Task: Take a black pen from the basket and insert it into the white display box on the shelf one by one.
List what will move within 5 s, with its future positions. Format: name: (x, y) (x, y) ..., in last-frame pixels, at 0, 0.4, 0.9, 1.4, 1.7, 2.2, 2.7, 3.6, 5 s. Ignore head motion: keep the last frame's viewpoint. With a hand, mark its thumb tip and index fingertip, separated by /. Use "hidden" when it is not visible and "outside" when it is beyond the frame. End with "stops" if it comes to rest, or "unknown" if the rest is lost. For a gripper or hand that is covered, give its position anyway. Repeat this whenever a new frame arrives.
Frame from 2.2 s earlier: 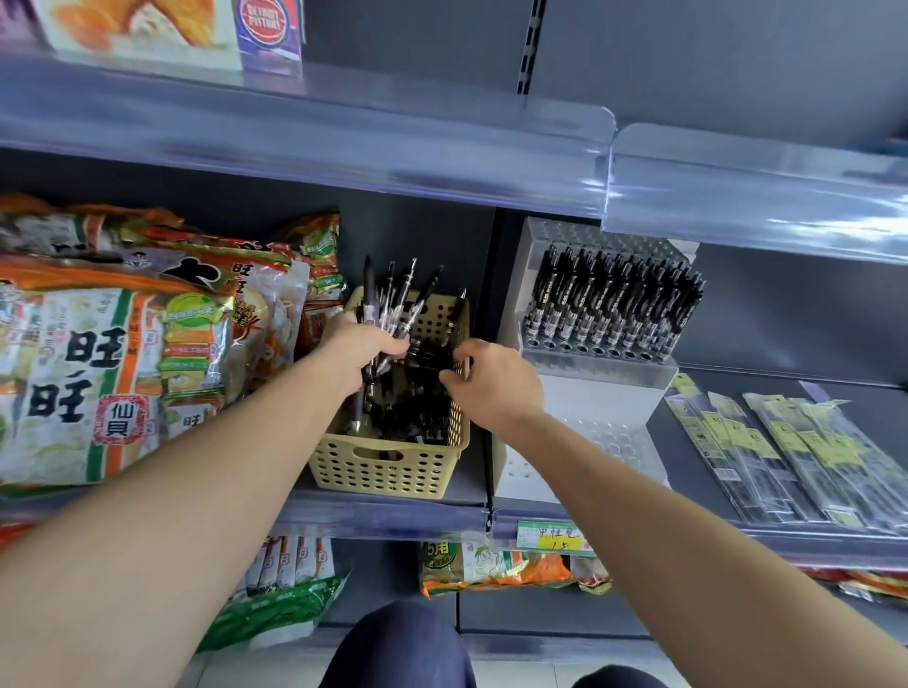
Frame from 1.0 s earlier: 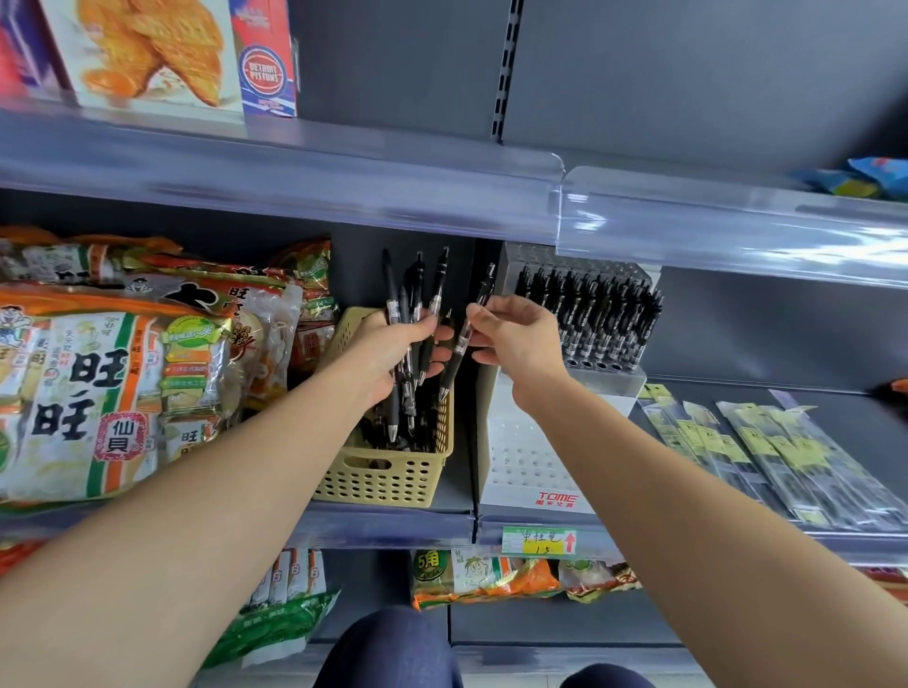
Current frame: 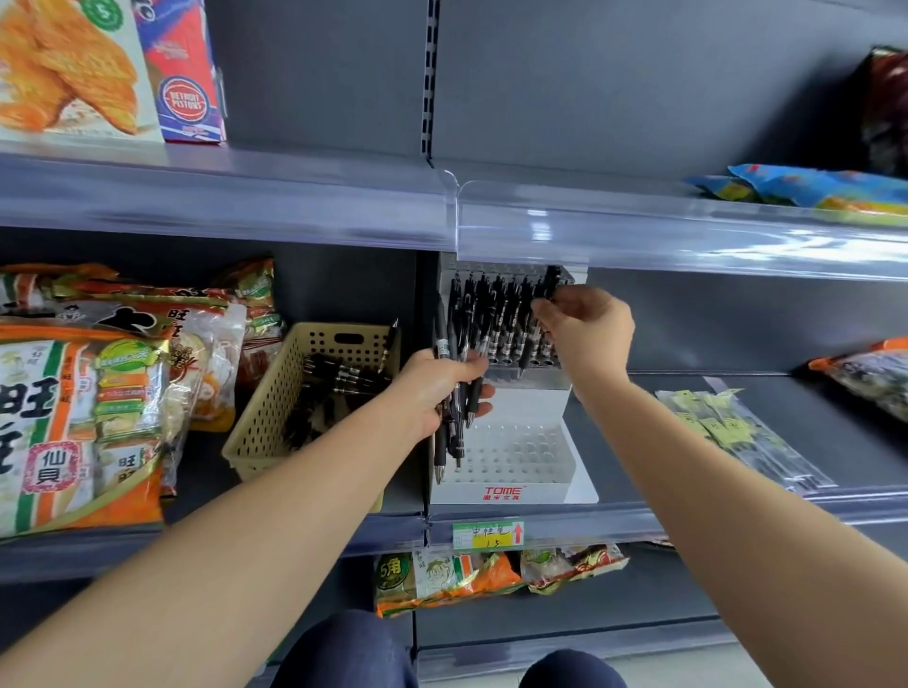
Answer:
black pen: (536, 323) (568, 313) (562, 324) (559, 326) (561, 323) hidden hidden hidden hidden
black pen: hidden hidden hidden hidden (503, 349) (505, 355) (502, 355) (555, 323) (555, 322)
left hand: (490, 370)/(482, 364) (505, 376)/(497, 368) (505, 378)/(493, 369) (502, 378)/(494, 369) (505, 379)/(495, 368) (509, 372)/(499, 365) (502, 370)/(490, 364) (484, 355)/(469, 364) (489, 350)/(464, 355)
right hand: (535, 297)/(549, 291) (565, 294)/(569, 288) (558, 317)/(563, 317) (552, 329)/(561, 347) (539, 321)/(545, 354) (497, 329)/(511, 341) (508, 322)/(523, 321) (542, 313)/(550, 329) (535, 337)/(547, 361)

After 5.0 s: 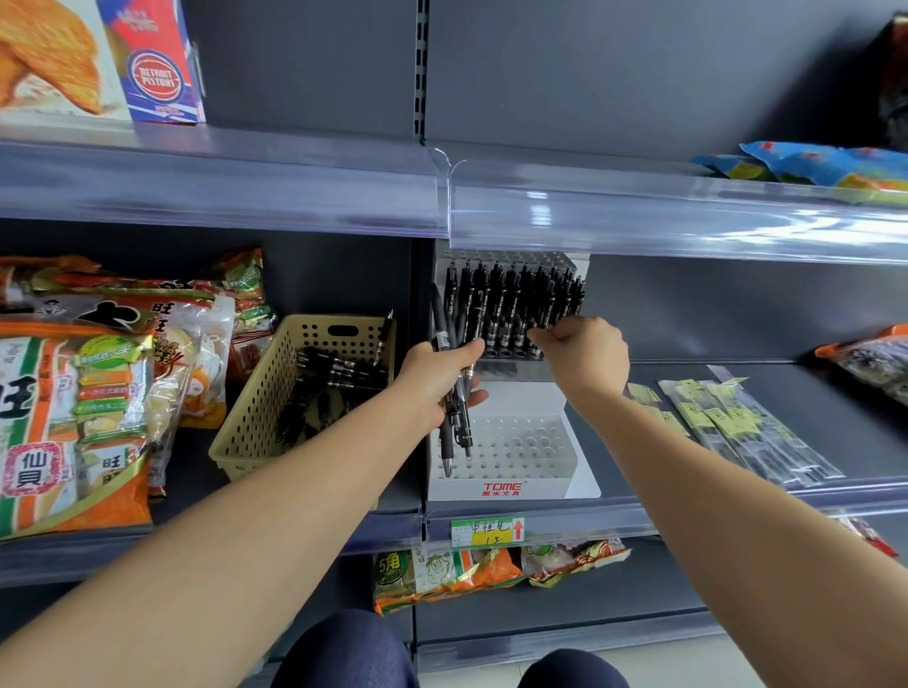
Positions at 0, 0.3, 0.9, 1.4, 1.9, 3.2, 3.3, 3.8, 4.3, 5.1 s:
bunch of black pens: (451, 376) (448, 380) (440, 382) (443, 377) (446, 381) (437, 376) (430, 376) (425, 379) (414, 382) (424, 377)
black pen: hidden (478, 377) (467, 367) (486, 341) (534, 305) hidden hidden hidden hidden hidden
black pen: hidden hidden hidden hidden hidden hidden hidden (443, 396) (467, 372) (451, 354)
left hand: (487, 343)/(461, 348) (477, 336)/(464, 353) (487, 354)/(462, 357) (486, 335)/(470, 351) (474, 335)/(477, 347) (445, 331)/(464, 344) (435, 333)/(456, 345) (436, 341)/(454, 351) (429, 336)/(432, 350) (424, 336)/(434, 339)
right hand: (536, 328)/(547, 353) (490, 363)/(484, 347) (465, 322)/(468, 329) (486, 292)/(494, 294) (537, 273)/(541, 279) (489, 346)/(474, 320) (479, 359)/(459, 337) (466, 331)/(462, 325) (477, 336)/(459, 331) (440, 356)/(425, 343)

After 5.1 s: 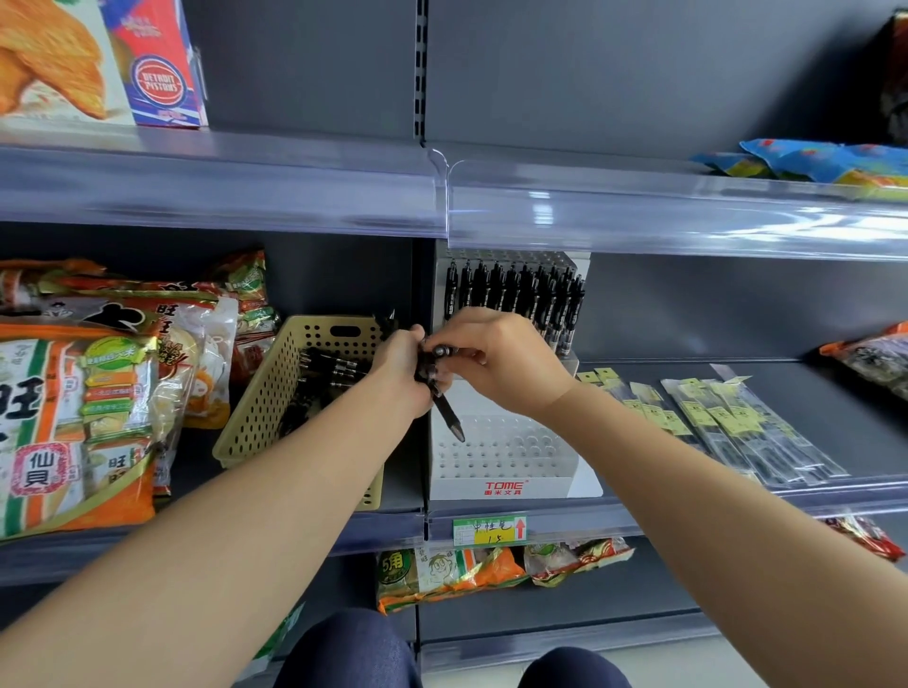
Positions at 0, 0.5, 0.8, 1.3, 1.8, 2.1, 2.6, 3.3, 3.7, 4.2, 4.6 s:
bunch of black pens: (426, 376) (428, 374) (436, 365) (448, 371) (444, 392) (431, 389) (424, 357) (439, 365) (439, 366) stops
black pen: (451, 353) (439, 346) (461, 351) (484, 318) (466, 338) (490, 313) (459, 324) (476, 332) (512, 305) stops
left hand: (425, 335)/(435, 338) (432, 329)/(441, 337) (449, 303)/(466, 321) (471, 317)/(475, 332) (495, 375)/(487, 360) (492, 349)/(467, 351) (452, 306)/(441, 311) (466, 306)/(461, 321) (456, 309)/(462, 326) (463, 337)/(459, 336) (460, 339)/(452, 338)
right hand: (441, 355)/(426, 343) (437, 343)/(427, 332) (458, 304)/(480, 320) (480, 282)/(482, 288) (461, 299)/(470, 310) (501, 285)/(505, 295) (476, 333)/(477, 316) (475, 293)/(477, 295) (519, 276)/(525, 273) (518, 287)/(520, 295) (510, 305)/(521, 328)

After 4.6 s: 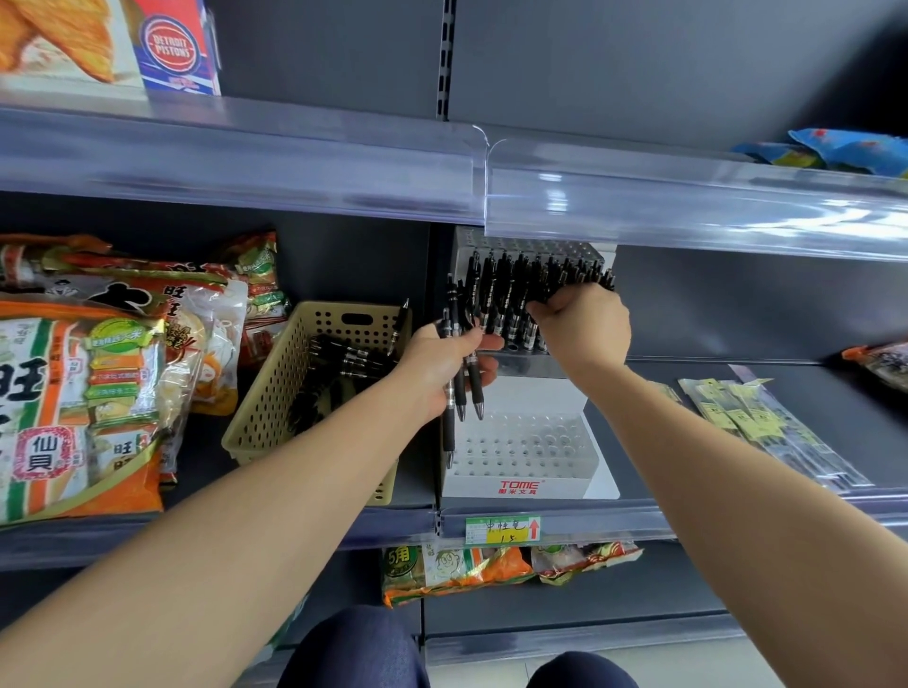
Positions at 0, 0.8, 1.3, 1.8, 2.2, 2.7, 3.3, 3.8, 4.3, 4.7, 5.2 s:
bunch of black pens: (457, 366) (468, 372) (462, 368) (440, 367) (434, 371) (434, 372) (437, 371) (440, 371) hidden hidden hidden
black pen: hidden (490, 353) (496, 326) (529, 295) (526, 293) (525, 298) (524, 301) hidden hidden hidden hidden
black pen: hidden hidden hidden hidden hidden (459, 325) (463, 323) (469, 323) (482, 322) (517, 291) (511, 296)
left hand: (481, 332)/(471, 331) (507, 346)/(498, 337) (493, 331)/(503, 336) (468, 316)/(464, 340) (454, 333)/(438, 317) (461, 324)/(463, 329) (466, 325)/(467, 323) (475, 327)/(476, 324) (468, 320)/(478, 327) (439, 308)/(436, 335) (455, 328)/(452, 331)
right hand: (535, 299)/(544, 323) (488, 290)/(509, 311) (502, 296)/(503, 294) (533, 253)/(541, 271) (528, 255)/(529, 275) (525, 272)/(534, 279) (522, 285)/(544, 318) (510, 294)/(545, 332) (494, 282)/(509, 277) (523, 253)/(525, 273) (502, 283)/(512, 278)

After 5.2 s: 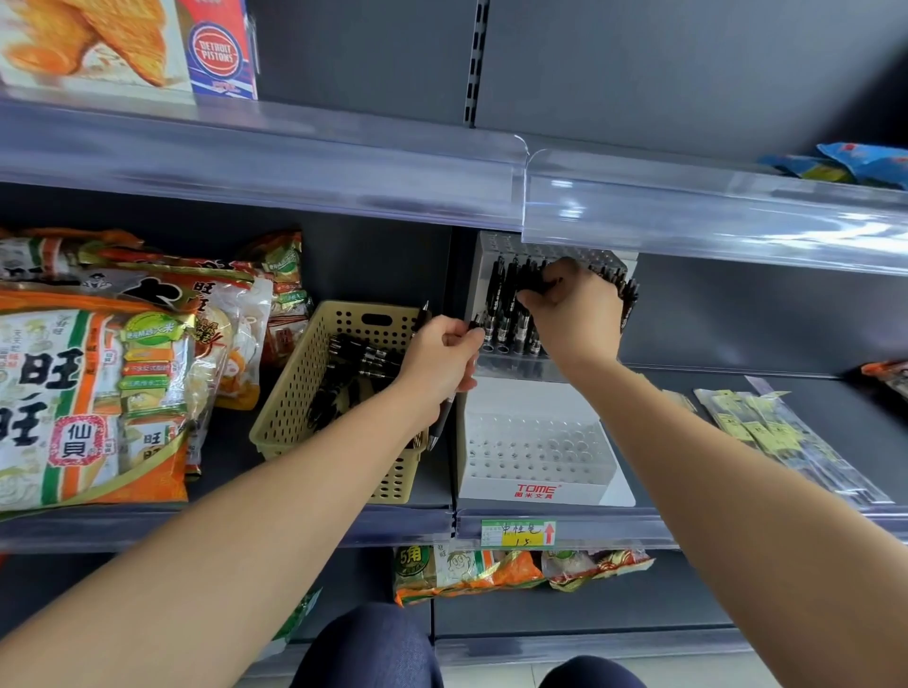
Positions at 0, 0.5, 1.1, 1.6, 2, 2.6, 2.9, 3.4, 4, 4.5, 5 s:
black pen: (451, 386) (452, 380) (466, 374) (502, 306) (522, 298) (515, 305) (511, 305) hidden hidden hidden hidden
bunch of black pens: hidden hidden hidden hidden hidden hidden hidden hidden (367, 433) (349, 420) (342, 372)
left hand: (478, 331)/(476, 334) (477, 329)/(478, 328) (490, 358)/(490, 324) (486, 355)/(479, 328) (444, 362)/(450, 349) (419, 375)/(423, 367) (412, 381)/(416, 371) (362, 416)/(346, 381) (405, 435)/(362, 395) (369, 433)/(355, 408) (372, 386)/(353, 366)
right hand: (527, 287)/(536, 283) (530, 297)/(540, 318) (473, 316)/(486, 326) (515, 284)/(508, 279) (542, 277)/(552, 297) (522, 298)/(537, 328) (511, 297)/(530, 332) (406, 386)/(402, 374) (424, 371)/(403, 370) stops

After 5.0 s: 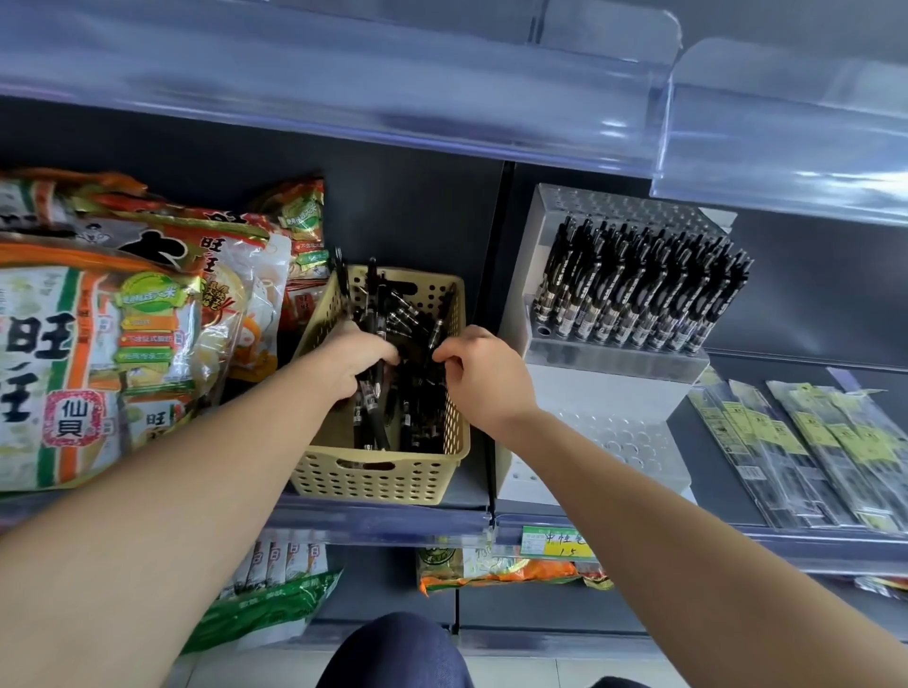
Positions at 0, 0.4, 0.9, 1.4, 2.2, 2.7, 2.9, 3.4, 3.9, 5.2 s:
bunch of black pens: (369, 348) (379, 356) (410, 288) (450, 285) (418, 312) (418, 319) (419, 317) (416, 317) (430, 321) (463, 323)
black pen: hidden hidden hidden hidden hidden hidden hidden (458, 311) (495, 266) (581, 257)
left hand: (403, 366)/(381, 341) (400, 373)/(402, 355) (430, 341)/(426, 304) (444, 366)/(431, 283) (399, 285)/(409, 243) (414, 248)/(389, 248) (418, 251)/(403, 283) (444, 311)/(433, 296) (460, 315)/(457, 303) (486, 324)/(489, 323)
right hand: (458, 354)/(433, 351) (447, 356)/(430, 350) (409, 275)/(418, 299) (456, 248)/(445, 252) (432, 278)/(425, 280) (413, 281)/(405, 279) (412, 268)/(406, 276) (446, 261)/(431, 263) (469, 236)/(458, 239) (581, 242)/(594, 234)

